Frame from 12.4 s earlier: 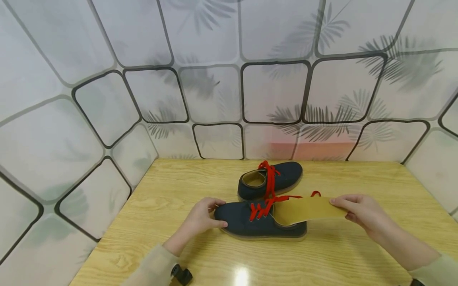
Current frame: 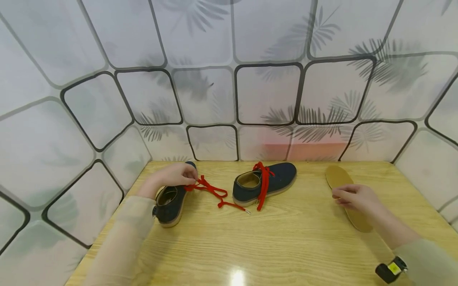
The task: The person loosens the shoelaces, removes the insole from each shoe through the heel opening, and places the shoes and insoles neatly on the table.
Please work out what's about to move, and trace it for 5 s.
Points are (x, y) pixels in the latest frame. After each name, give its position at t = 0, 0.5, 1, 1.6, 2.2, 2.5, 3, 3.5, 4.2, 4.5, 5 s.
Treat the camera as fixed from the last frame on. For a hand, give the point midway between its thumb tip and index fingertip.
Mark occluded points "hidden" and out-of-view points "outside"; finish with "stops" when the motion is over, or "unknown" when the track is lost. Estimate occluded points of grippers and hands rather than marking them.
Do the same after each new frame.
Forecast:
navy shoe with red laces: (265, 183) (265, 183) (265, 183) (265, 183) (265, 183) (265, 182) (264, 182) (259, 185) (261, 191) (263, 193) (267, 202)
red shoelace: (265, 179) (265, 179) (265, 179) (265, 179) (265, 179) (264, 176) (265, 175) (258, 172) (256, 176) (256, 178) (258, 189)
left hand: (196, 181) (206, 180) (219, 178) (230, 176) (237, 179) (238, 179) (242, 179) (245, 186) (254, 193) (257, 199) (265, 211)
right hand: (332, 192) (316, 191) (295, 189) (271, 189) (260, 189) (259, 191) (259, 192) (263, 193) (275, 195) (279, 197) (288, 204)

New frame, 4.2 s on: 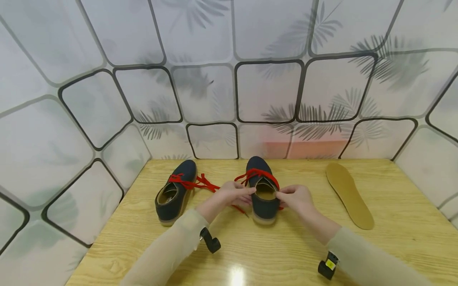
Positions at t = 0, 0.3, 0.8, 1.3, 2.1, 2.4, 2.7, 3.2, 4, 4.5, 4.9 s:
navy shoe with red laces: (262, 189) (263, 191) (268, 200) (269, 212) (275, 224) (276, 224) (276, 224) (276, 224) (276, 224) (276, 224) (272, 225)
red shoelace: (257, 174) (257, 176) (259, 188) (259, 202) (270, 216) (271, 214) (270, 216) (267, 220) (267, 220) (269, 221) (268, 224)
left hand: (254, 191) (258, 197) (266, 209) (271, 220) (278, 235) (274, 235) (257, 223) (239, 201) (234, 201) (234, 206) (229, 214)
right hand: (276, 193) (280, 195) (289, 203) (292, 211) (299, 216) (299, 213) (299, 212) (299, 213) (299, 213) (299, 211) (294, 209)

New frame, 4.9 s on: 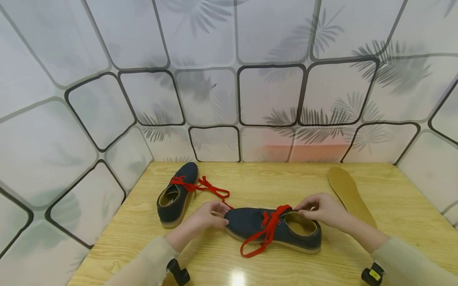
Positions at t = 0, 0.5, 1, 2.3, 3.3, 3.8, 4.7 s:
right hand: (296, 212) (289, 209) (286, 209) (279, 205) (276, 197) (272, 210) (280, 202)

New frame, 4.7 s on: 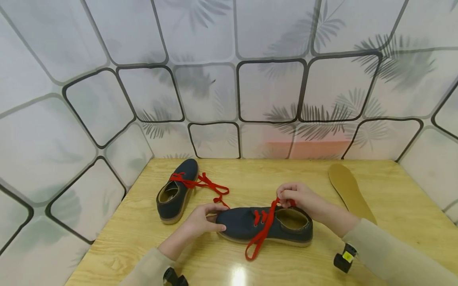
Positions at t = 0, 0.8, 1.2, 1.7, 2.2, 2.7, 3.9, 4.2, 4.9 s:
right hand: (279, 199) (271, 210) (275, 204) (282, 192) (273, 204) (272, 207) (277, 200) (273, 208) (278, 202)

